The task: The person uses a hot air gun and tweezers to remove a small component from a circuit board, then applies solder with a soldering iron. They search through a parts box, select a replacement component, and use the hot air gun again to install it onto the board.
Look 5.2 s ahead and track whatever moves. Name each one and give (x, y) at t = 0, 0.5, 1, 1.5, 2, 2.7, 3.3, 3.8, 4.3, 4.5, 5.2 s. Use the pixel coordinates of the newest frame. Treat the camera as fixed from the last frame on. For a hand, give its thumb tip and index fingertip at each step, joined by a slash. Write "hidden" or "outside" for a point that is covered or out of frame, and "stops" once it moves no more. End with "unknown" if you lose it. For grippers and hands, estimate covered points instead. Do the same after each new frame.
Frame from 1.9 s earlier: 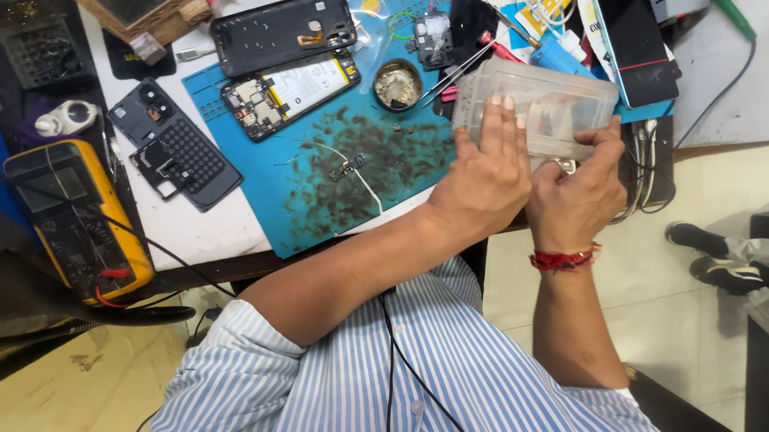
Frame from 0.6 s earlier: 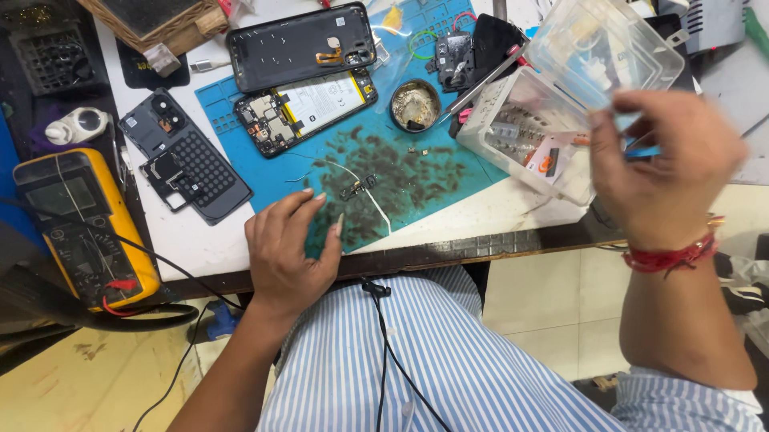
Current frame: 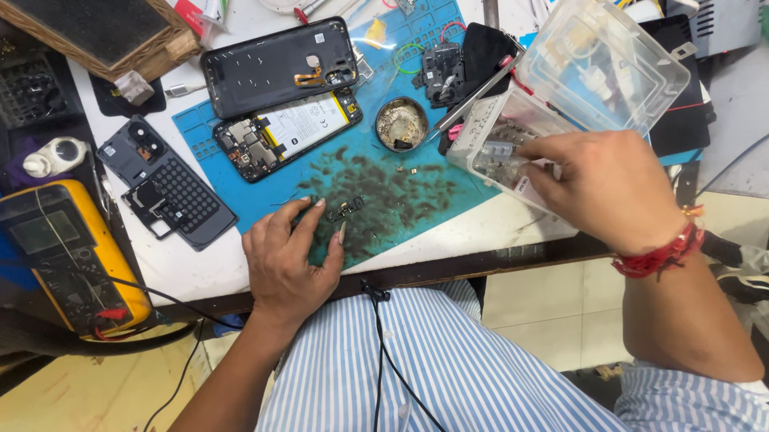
clear plastic parts box with hinged lid: (555, 115) (555, 115) (555, 115) (555, 115) (561, 119) (571, 128) (562, 138) stops
orange and white card packet: (534, 175) (534, 175) (534, 175) (534, 175) hidden hidden hidden (564, 185) (573, 185) (577, 186) (588, 187)
long clear strip of connectors: (507, 146) (572, 157) (532, 206) (565, 148) (523, 122) hidden hidden hidden hidden hidden hidden
right hand: (524, 175)/(527, 155) (560, 158)/(564, 148) (543, 222)/(544, 231) (575, 160)/(575, 140) (471, 223)/(496, 148) (486, 194)/(495, 165) (478, 204)/(505, 176) (481, 198)/(489, 188) (470, 203)/(500, 180) (466, 207)/(493, 172) (474, 195)/(487, 182)

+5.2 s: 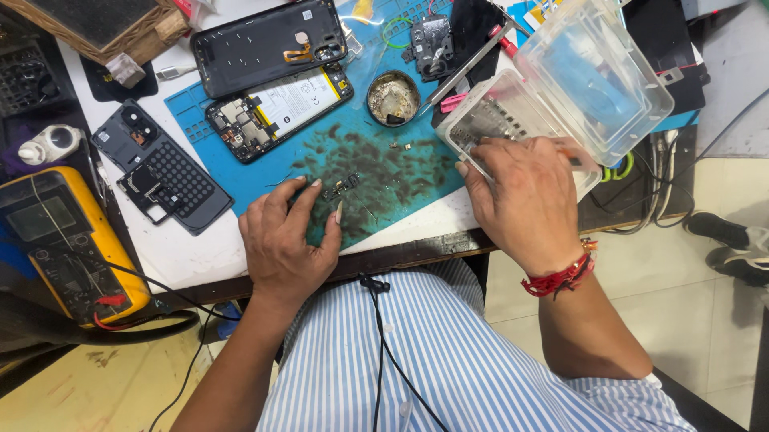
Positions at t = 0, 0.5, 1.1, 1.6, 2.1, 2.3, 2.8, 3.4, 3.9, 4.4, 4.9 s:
clear plastic parts box with hinged lid: (549, 113) (548, 111) (546, 110) (545, 109) (546, 109) (545, 108) (544, 107) (535, 114) (496, 160) (494, 169) (481, 177)
orange and white card packet: (574, 156) (566, 153) (554, 149) stops
left hand: (333, 217)/(316, 186) (333, 218)/(315, 186) (333, 217)/(317, 186) (333, 219)/(317, 186) (334, 218)/(317, 186) (334, 216)/(317, 186) (334, 218)/(319, 186) (334, 217)/(319, 185) (430, 249)/(438, 238) (448, 209)/(441, 204) (417, 199)/(432, 190)
right hand: (462, 172)/(475, 158) (465, 170)/(484, 162) (468, 167)/(489, 176) (468, 167)/(480, 164) (449, 179)/(492, 144) (449, 177)/(489, 148) (458, 173)/(493, 143) (465, 188)/(484, 187) (457, 251)/(447, 212) (477, 263)/(465, 229) (467, 267)/(457, 228)

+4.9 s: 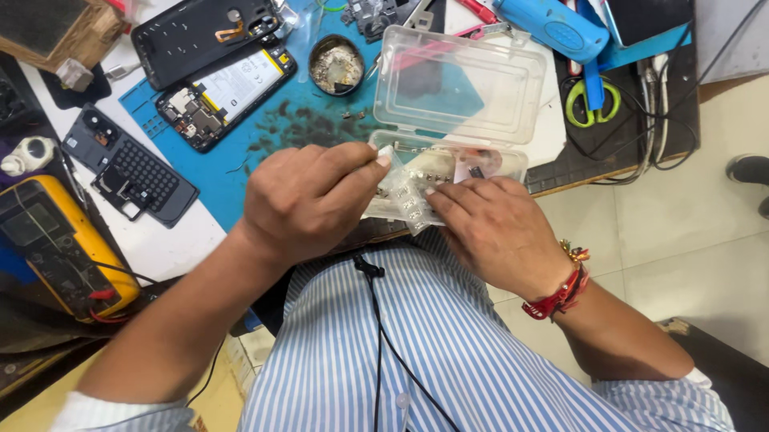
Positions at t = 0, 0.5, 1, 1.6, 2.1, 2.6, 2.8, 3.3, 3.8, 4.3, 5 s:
clear plastic parts box with hinged lid: (454, 137) (459, 132) (462, 130) (454, 126) (454, 126) (454, 126) (454, 126) (454, 126) (463, 126) (455, 116) (464, 123)
orange and white card packet: (477, 167) (477, 167) (467, 172) (448, 158) (431, 156) (418, 143) (418, 143) (418, 143) (438, 143) (463, 131) (426, 144)
small clear bag of metal parts: (408, 196) (400, 208) (290, 211) (314, 227) (324, 231) (369, 217) (403, 192) hidden hidden hidden hidden
left hand: (370, 170)/(382, 158) (369, 185)/(374, 179) (288, 187)/(274, 184) (308, 202)/(299, 196) (314, 200)/(304, 194) (343, 191)/(338, 175) (361, 196)/(363, 173) (444, 229)/(443, 190) (442, 199)/(445, 166) (454, 183)/(462, 143) (427, 206)/(424, 192)
right hand: (447, 234)/(432, 195) (450, 235)/(431, 196) (433, 229)/(438, 213) (469, 216)/(468, 201) (517, 190)/(500, 182) (525, 188)/(519, 178) (523, 185)/(520, 179) (537, 173)/(548, 163) (533, 179)/(545, 170) (532, 177)/(537, 171) (490, 198)/(475, 169)

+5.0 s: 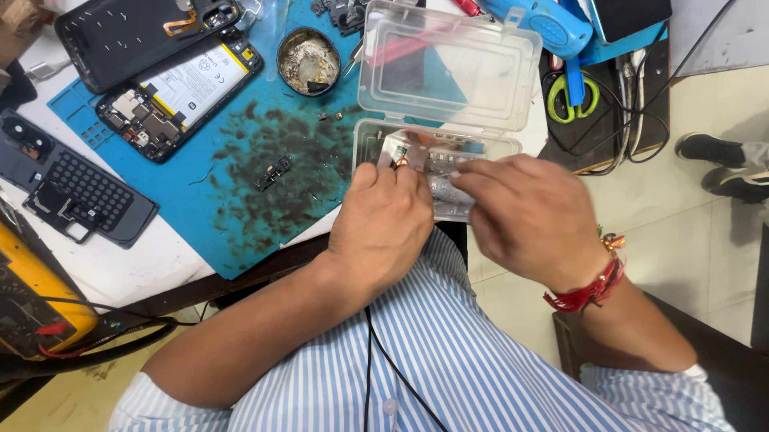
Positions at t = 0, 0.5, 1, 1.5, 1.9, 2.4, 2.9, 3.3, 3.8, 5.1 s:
clear plastic parts box with hinged lid: (445, 122) (445, 118) (442, 104) (438, 80) (404, 52) (413, 46) (413, 46) (413, 46) (413, 46) (425, 22)
orange and white card packet: (406, 150) (394, 147) (385, 140) (367, 119) (330, 107) (330, 107) (330, 107) (330, 107) (358, 96) (372, 77)
short clear strip of connectors: hidden hidden hidden hidden (491, 139) (415, 202) (302, 209) (309, 217) (307, 223) (332, 227)
left hand: (409, 211)/(405, 196) (423, 204)/(412, 195) (414, 205)/(409, 201) (414, 180)/(404, 162) (426, 174)/(417, 107) (399, 238)/(376, 154) (300, 204)/(311, 194) (304, 217)/(316, 208) (306, 221)/(316, 213) (343, 217)/(349, 208)
right hand: (477, 207)/(460, 177) (465, 220)/(470, 211) (460, 170)/(473, 170) (511, 143)/(529, 138) (513, 140)/(518, 155) (437, 204)/(444, 200) (385, 179)/(418, 58) (392, 173)/(422, 103) (444, 103)/(454, 87) (439, 99)/(440, 56)

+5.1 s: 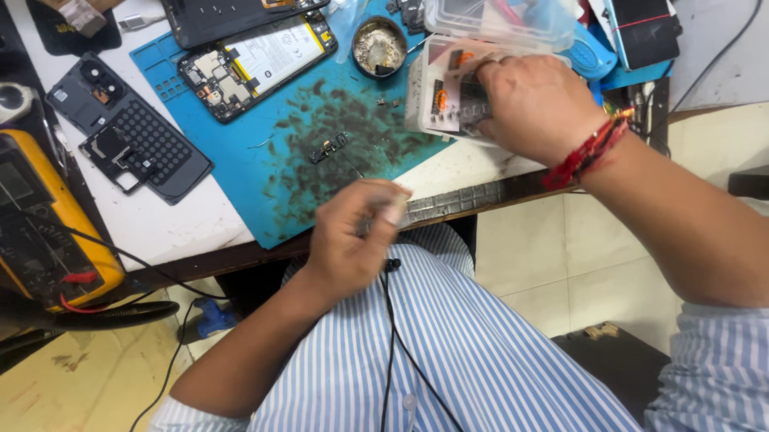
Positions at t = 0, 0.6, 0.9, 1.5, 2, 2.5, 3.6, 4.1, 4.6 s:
orange and white card packet: (447, 89) (458, 79) (460, 75) (479, 50) (497, 30) (487, 7) stops
long clear strip of connectors: hidden hidden hidden (504, 113) (519, 72) (541, 64) (352, 137) (329, 109) (308, 121)
short clear strip of connectors: (382, 216) hidden hidden hidden (455, 184) (423, 172) hidden hidden hidden
left hand: (396, 208)/(400, 201) (454, 182)/(449, 162) (458, 182)/(452, 160) (460, 183)/(451, 178) (470, 194)/(464, 181) (437, 174)/(441, 173) (321, 136)/(339, 106) (277, 122)/(294, 112) (246, 133)/(242, 121)
right hand: (484, 125)/(491, 89) (486, 116)/(490, 81) (482, 118)/(480, 106) (477, 156)/(492, 108) (518, 106)/(509, 79) (534, 105)/(530, 85) (340, 171)/(335, 149) (353, 124)/(350, 96) (385, 124)/(366, 92)

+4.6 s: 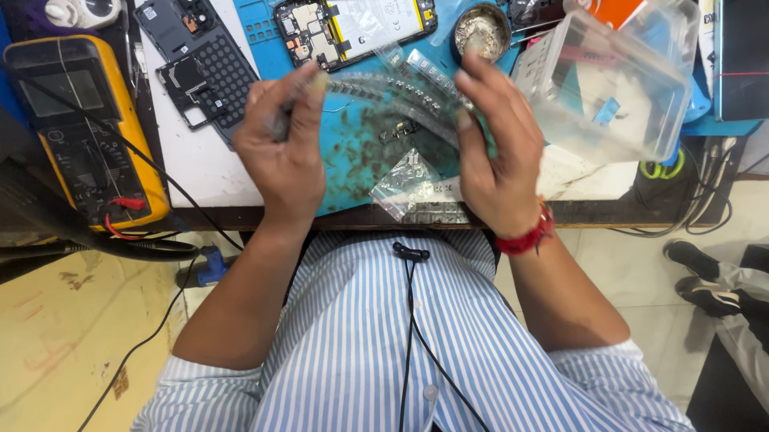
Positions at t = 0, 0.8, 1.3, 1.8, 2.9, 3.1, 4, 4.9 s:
long clear strip of connectors: (384, 94) (386, 88) (386, 88) (386, 88) (398, 81) (396, 81) (292, 118) (277, 112)
clear strip of connectors: hidden (433, 122) (433, 122) hidden (358, 182) (357, 183) hidden hidden
clear strip of connectors: (435, 74) (435, 74) (435, 74) (435, 74) (435, 74) (435, 74) (421, 77) (386, 119)
short clear strip of connectors: hidden (493, 144) (347, 204) (311, 192) (341, 186) (341, 183) hidden hidden
left hand: (324, 92)/(323, 78) (362, 210)/(328, 147) (339, 184)/(369, 185) (306, 173)/(330, 154) (327, 166)/(371, 152) (304, 165)/(369, 151) (330, 140)/(302, 139) (312, 119)/(306, 132)
right hand: (467, 115)/(463, 77) (509, 168)/(514, 153) (362, 248)/(360, 227) (409, 106)/(420, 104) (425, 115)/(432, 90) (422, 113)/(434, 88) (436, 92)/(441, 65) (373, 132)/(398, 120)

